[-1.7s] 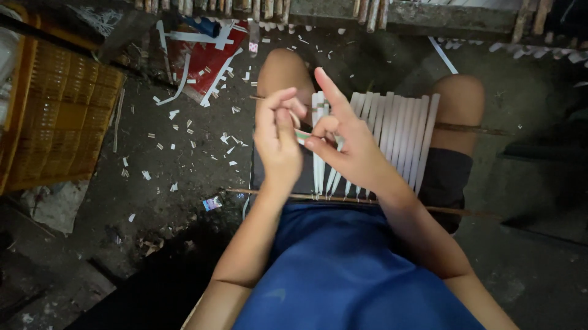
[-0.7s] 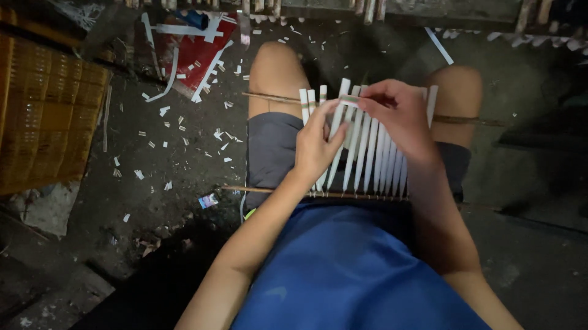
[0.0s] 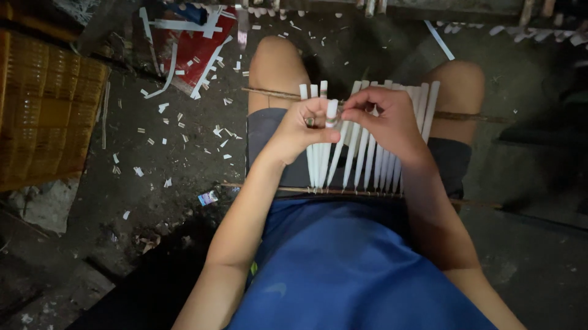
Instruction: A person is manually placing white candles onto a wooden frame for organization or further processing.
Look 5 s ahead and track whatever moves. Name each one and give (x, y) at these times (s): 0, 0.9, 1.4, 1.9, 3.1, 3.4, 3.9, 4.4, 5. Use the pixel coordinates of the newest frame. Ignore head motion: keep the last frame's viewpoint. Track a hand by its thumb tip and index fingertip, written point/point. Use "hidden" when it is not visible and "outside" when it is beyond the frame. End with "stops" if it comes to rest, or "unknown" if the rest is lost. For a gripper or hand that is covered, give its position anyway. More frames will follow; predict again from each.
white taper candle: (328, 142) (331, 130) stops
small striped label: hidden hidden hidden hidden (369, 86) (378, 96) (357, 103) (338, 117) hidden
left hand: (342, 136)/(339, 115) (314, 108)/(312, 116) (314, 112)/(311, 119) (313, 115)/(312, 118) (338, 113)/(345, 106) (348, 129)/(346, 93) (351, 123)/(352, 103) (349, 125)/(342, 109) (343, 123)/(347, 113)

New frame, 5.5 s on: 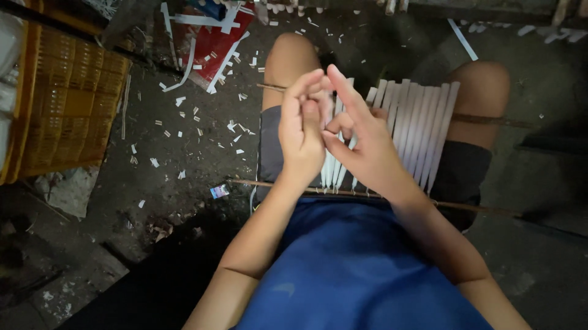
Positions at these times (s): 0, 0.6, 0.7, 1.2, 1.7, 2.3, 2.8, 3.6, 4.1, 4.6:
white taper candle: (368, 137) (368, 137) (368, 137) (373, 126) (372, 139) (358, 142) (360, 136) stops
small striped label: (324, 131) (373, 98) (393, 111) (401, 100) (388, 110) (366, 118) hidden hidden hidden hidden
left hand: (309, 102)/(318, 77) (338, 99)/(355, 101) (368, 114)/(372, 113) (374, 127)/(382, 92) (393, 125)/(386, 105) (370, 128)/(372, 112) (316, 100)/(323, 108) (309, 100)/(301, 117) (309, 102)/(303, 115) (320, 99)/(321, 93)
right hand: (325, 136)/(334, 74) (371, 110)/(373, 108) (396, 102)/(395, 106) (412, 102)/(418, 95) (383, 107)/(395, 103) (369, 119)/(378, 91) outside outside outside outside

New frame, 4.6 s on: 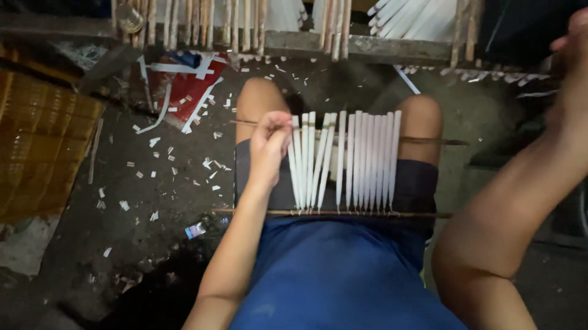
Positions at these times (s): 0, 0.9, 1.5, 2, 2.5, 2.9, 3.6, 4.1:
small striped label: hidden (307, 160) (345, 137) (365, 124) (358, 133) (344, 147) hidden hidden
small striped label: hidden hidden hidden hidden hidden hidden (306, 146) (315, 138)
left hand: (288, 127)/(288, 121) (297, 125)/(304, 106) (324, 130)/(330, 130) (348, 151)/(350, 120) (358, 147)/(356, 133) (351, 156)/(349, 139) (298, 114)/(303, 92) (301, 118)/(323, 118)
right hand: (579, 19)/(571, 23) (312, 157)/(314, 166) (363, 129)/(360, 127) (373, 128)/(382, 126) (359, 132)/(364, 127) (352, 137)/(360, 137) (329, 148)/(346, 92) (329, 140)/(329, 114)

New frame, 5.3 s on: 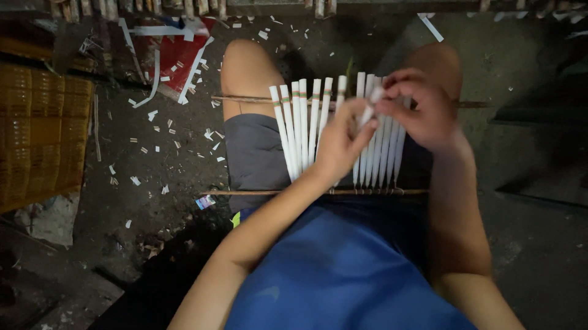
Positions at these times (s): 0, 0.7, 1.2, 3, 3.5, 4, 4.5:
white taper candle: (356, 133) (354, 133) (338, 142) (343, 142) stops
small striped label: (372, 104) (363, 106) (347, 119) hidden hidden hidden hidden
left hand: (371, 124)/(369, 105) (361, 120)/(362, 109) (359, 130)/(355, 115) (288, 115)/(295, 128) (295, 109)/(294, 99) (282, 106)/(308, 92) (346, 114)/(351, 109)
right hand: (374, 106)/(386, 100) (365, 104)/(374, 99) (354, 119)/(365, 114) unknown

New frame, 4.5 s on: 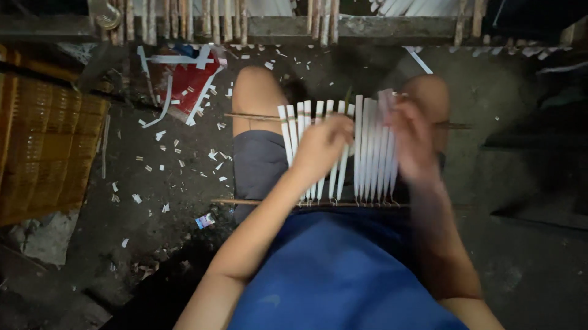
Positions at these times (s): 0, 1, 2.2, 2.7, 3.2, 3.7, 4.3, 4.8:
white taper candle: (358, 147) (361, 153) (332, 155) stops
white taper candle: hidden hidden hidden (361, 152) (378, 147) (376, 150) (355, 160) (358, 153)
small striped label: (386, 99) (374, 126) hidden hidden hidden hidden hidden hidden
small striped label: hidden hidden hidden (359, 117) (404, 116) (392, 126) (363, 142) hidden
left hand: (346, 129)/(350, 125) (378, 137)/(368, 118) (301, 125)/(314, 101) (320, 115)/(339, 113) (378, 149)/(383, 109) (386, 144)/(389, 124) (372, 155)/(372, 136) (346, 133)/(353, 129)
right hand: (383, 115)/(382, 117) (374, 124)/(386, 117) (319, 154)/(318, 128) (363, 128)/(364, 121) (411, 116)/(412, 114) (387, 124)/(395, 116) (374, 137)/(381, 127) (429, 107)/(443, 68)

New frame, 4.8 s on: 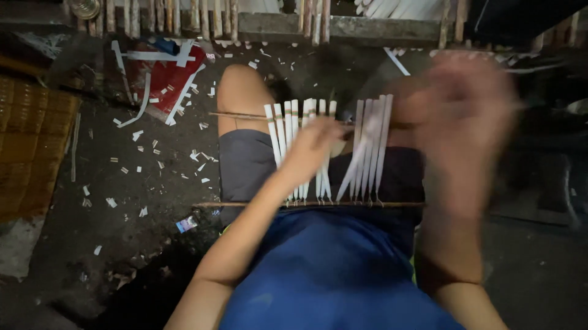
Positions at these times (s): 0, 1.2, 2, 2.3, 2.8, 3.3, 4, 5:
small striped label: hidden hidden (296, 159) (290, 147) (409, 119) (376, 124) (355, 134) hidden
left hand: (335, 133)/(342, 129) (250, 126)/(255, 115) (279, 120)/(290, 91) (273, 117)/(299, 113) (355, 147)/(358, 126) (368, 148)/(369, 125) (360, 147)/(360, 130) (314, 113)/(322, 88)
right hand: (417, 107)/(430, 70) outside (298, 155)/(303, 163) (303, 149)/(313, 152) (419, 123)/(419, 122) (374, 122)/(387, 116) (364, 125)/(373, 125) (321, 141)/(337, 89)

